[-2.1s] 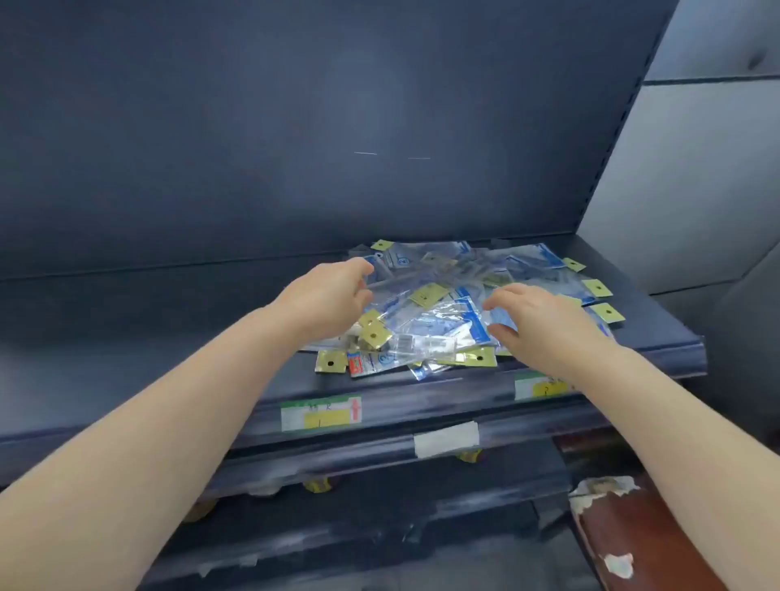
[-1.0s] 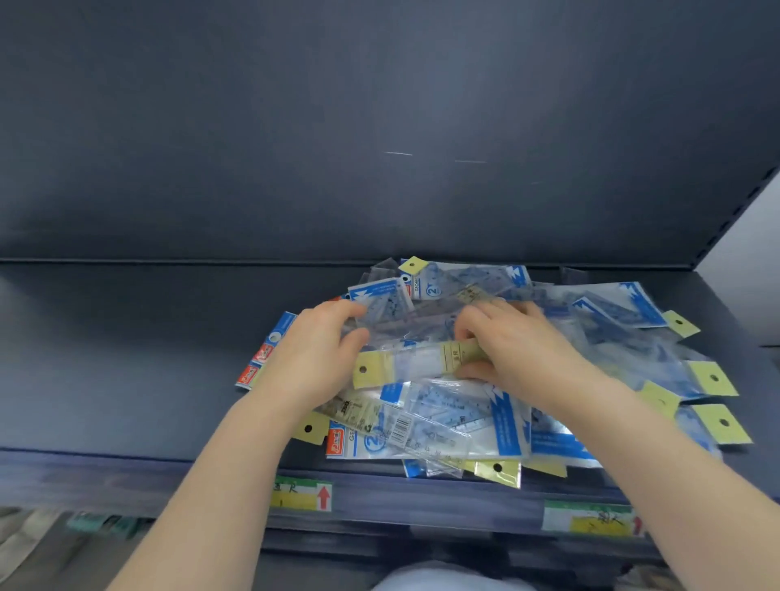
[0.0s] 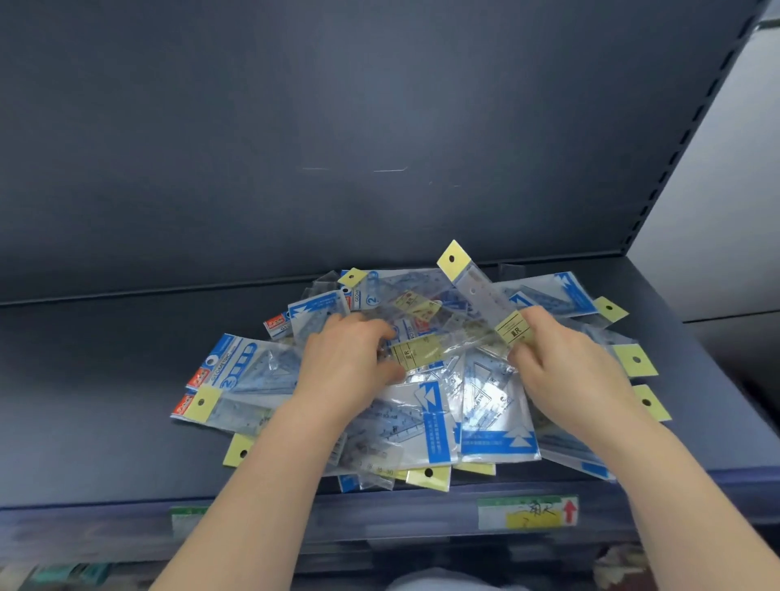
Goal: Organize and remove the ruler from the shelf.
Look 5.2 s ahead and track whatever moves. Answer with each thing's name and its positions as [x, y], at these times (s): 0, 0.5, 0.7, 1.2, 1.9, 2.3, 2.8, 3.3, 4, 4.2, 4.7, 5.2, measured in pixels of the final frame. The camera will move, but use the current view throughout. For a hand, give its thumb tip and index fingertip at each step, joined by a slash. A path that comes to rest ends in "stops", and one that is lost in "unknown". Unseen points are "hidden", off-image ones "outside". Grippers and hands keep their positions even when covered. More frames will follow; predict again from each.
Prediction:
clear ruler in yellow-tab sleeve: [513, 329] [413, 328] [389, 351] [348, 356] [403, 333] [374, 354] [331, 364] [413, 357] [659, 376] [668, 369] [584, 345] [562, 320]
clear ruler in yellow-tab sleeve: [418, 352] [398, 355] hidden hidden hidden hidden hidden hidden hidden hidden hidden hidden
clear ruler in yellow-tab sleeve: [296, 425] [296, 425] [294, 428] [297, 390] [276, 357] [266, 365] [370, 342] hidden hidden hidden hidden hidden
blue and clear set square pack: hidden [325, 383] [290, 342] stops
left hand: [407, 361]/[397, 327] [305, 352]/[312, 333] [273, 391]/[268, 384] [293, 378]/[259, 396] [249, 364]/[251, 341] [239, 385]/[234, 357] [285, 370]/[287, 381] [308, 388]/[315, 355] [513, 358]/[519, 339] [495, 326]/[518, 311] [440, 353]/[460, 343] [472, 343]/[420, 322]
right hand: [521, 335]/[515, 327] [404, 331]/[419, 329] [384, 364]/[388, 330] [347, 356]/[362, 356] [400, 329]/[392, 322] [366, 344]/[356, 335] [339, 342]/[324, 336] [435, 355]/[433, 363] [653, 369]/[639, 341] [657, 363]/[642, 342] [570, 353]/[564, 336] [551, 329]/[542, 308]

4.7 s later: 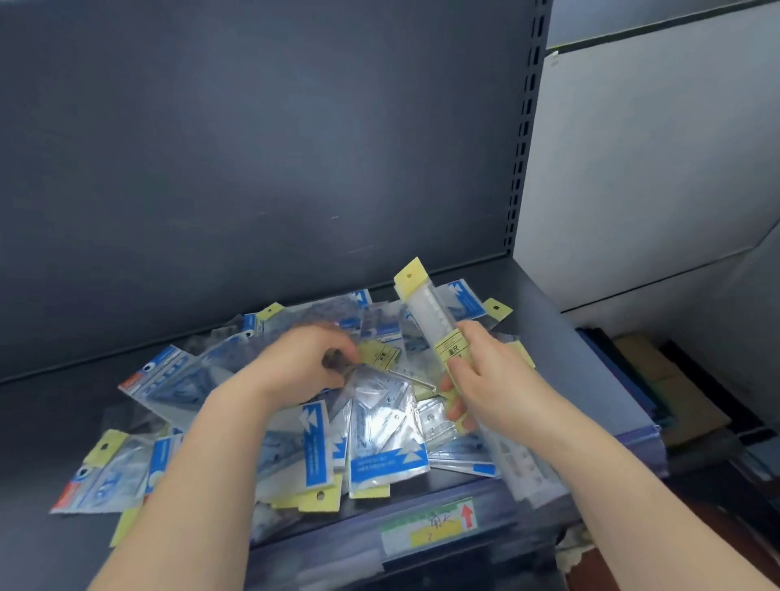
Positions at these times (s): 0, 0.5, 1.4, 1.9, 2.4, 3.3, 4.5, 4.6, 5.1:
clear ruler in yellow-tab sleeve: [453, 352] [431, 331] [417, 351] [457, 341] [336, 354] outside outside outside hidden
clear ruler in yellow-tab sleeve: hidden hidden [334, 366] [405, 359] [237, 386] hidden hidden hidden hidden
left hand: [341, 381]/[358, 368] [370, 366]/[318, 354] [356, 377]/[320, 370] [406, 347]/[390, 373] [231, 386]/[247, 379] outside outside outside [61, 543]/[104, 508]
right hand: [449, 360]/[443, 345] [428, 341]/[418, 322] [412, 362]/[406, 340] [449, 346]/[441, 332] [327, 365]/[314, 344] outside outside outside [119, 585]/[153, 538]

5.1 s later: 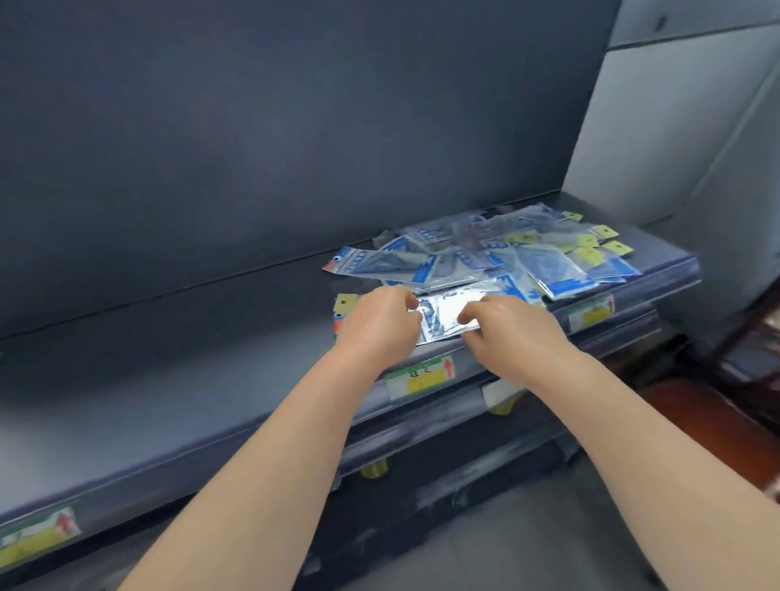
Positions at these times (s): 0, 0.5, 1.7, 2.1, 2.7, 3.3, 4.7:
clear ruler in yellow-tab sleeve: hidden hidden [543, 239] [569, 173] [556, 235] [567, 240] [570, 180]
clear ruler in yellow-tab sleeve: hidden hidden [565, 249] [565, 249] [599, 221] [609, 204] [635, 208]
left hand: [413, 308]/[415, 301] [510, 267]/[504, 261] [541, 232]/[545, 227] [563, 159]/[563, 160] [572, 231]/[555, 229] [574, 219]/[571, 228] [592, 142]/[575, 153]
right hand: [462, 323]/[455, 312] [570, 277]/[559, 272] [606, 212]/[587, 199] [590, 233]/[575, 228] [624, 211]/[614, 189] [601, 185]/[599, 184] [619, 187]/[604, 202]

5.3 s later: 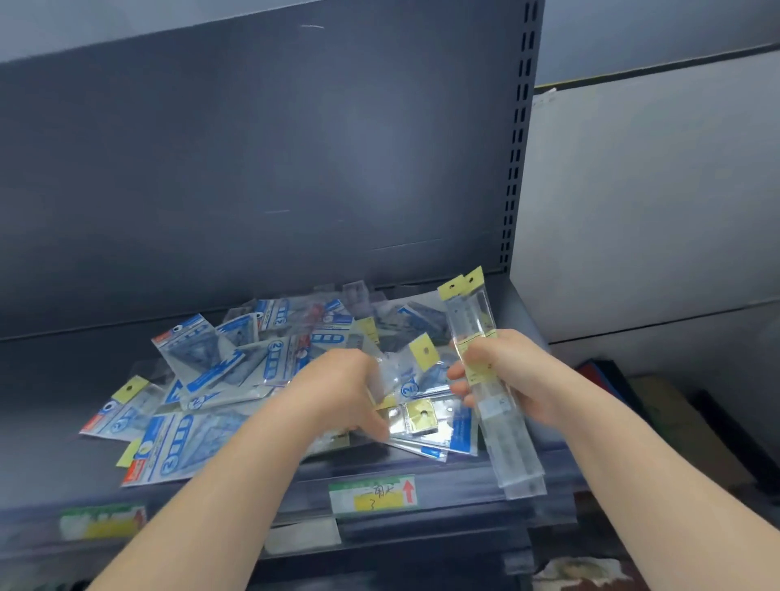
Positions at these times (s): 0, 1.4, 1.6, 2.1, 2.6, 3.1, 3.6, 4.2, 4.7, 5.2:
clear ruler in yellow-tab sleeve: [479, 358] [177, 419] outside outside outside outside outside hidden hidden hidden
bunch of sleeved clear rulers: [380, 390] outside outside outside outside outside outside outside hidden hidden
left hand: [385, 440]/[376, 406] [99, 400]/[91, 417] outside outside outside outside outside outside [161, 458]/[186, 435] [312, 342]/[323, 344]
right hand: [465, 358]/[450, 352] [141, 400]/[139, 416] outside outside outside outside outside [13, 484]/[51, 471] [213, 515]/[236, 493] [378, 389]/[385, 378]

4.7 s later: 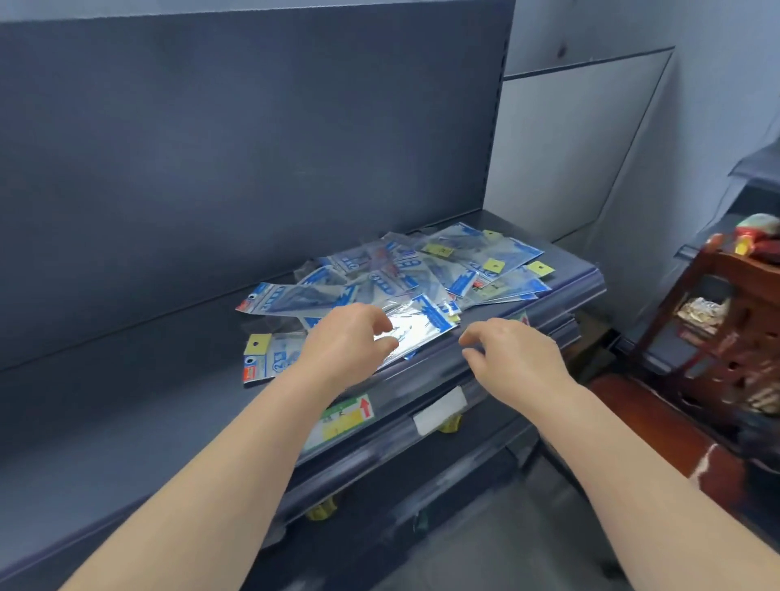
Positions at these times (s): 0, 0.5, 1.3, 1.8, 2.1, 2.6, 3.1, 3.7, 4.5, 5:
clear ruler in yellow-tab sleeve: [439, 250] [439, 250] [450, 213] [451, 226] [444, 250] [467, 263] [493, 262] [469, 235] [465, 246] [416, 258]
clear ruler in yellow-tab sleeve: hidden hidden [493, 297] [487, 298] [480, 294] [474, 293] [489, 277] [475, 234] [458, 243] hidden
blue and clear set square pack: hidden [402, 323] [402, 323] [402, 323] [402, 323] [402, 323] [402, 323] [402, 323] [402, 323] [366, 323]
left hand: [395, 333]/[390, 323] [423, 255]/[423, 259] [445, 206]/[442, 207] [447, 223]/[446, 222] [439, 248]/[440, 247] [461, 264]/[467, 266] [508, 263]/[480, 254] [500, 244]/[479, 237] [444, 250]/[441, 251] [408, 307]/[391, 286]
right hand: [465, 341]/[459, 335] [487, 268]/[480, 266] [516, 239]/[505, 242] [511, 285]/[495, 272] [506, 276]/[493, 268] [499, 277]/[492, 276] [517, 263]/[511, 259] [490, 232]/[484, 239] [472, 253]/[456, 244] [423, 271]/[413, 266]

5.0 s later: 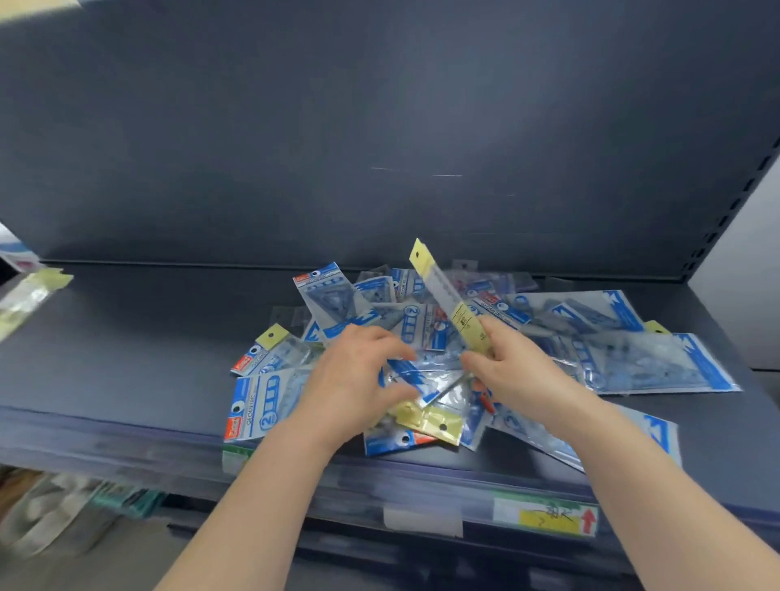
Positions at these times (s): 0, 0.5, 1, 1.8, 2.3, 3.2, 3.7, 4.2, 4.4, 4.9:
clear ruler in yellow-tab sleeve: [469, 329] [503, 323] [508, 328] [520, 344] [526, 340] [578, 350] [534, 309] [394, 341] [368, 343] [366, 338]
bunch of sleeved clear rulers: hidden hidden [428, 336] [453, 370] [445, 380] [490, 359] [361, 355] [322, 344] [309, 340] [318, 333]
blue and clear set square pack: [292, 400] [281, 376] [240, 380] stops
left hand: [418, 388]/[418, 348] [440, 365]/[429, 347] [394, 328]/[415, 303] [430, 382]/[447, 365] [423, 380]/[410, 378] [498, 392]/[469, 359] [341, 367]/[329, 368] [276, 320]/[305, 314] [273, 319]/[302, 309] [308, 324]/[277, 257]
right hand: [464, 352]/[457, 338] [504, 350]/[489, 340] [507, 354]/[494, 346] [524, 360]/[505, 351] [522, 353]/[510, 346] [573, 369]/[558, 354] [527, 324]/[512, 320] [356, 387]/[368, 348] [318, 386]/[348, 357] [324, 385]/[345, 350]

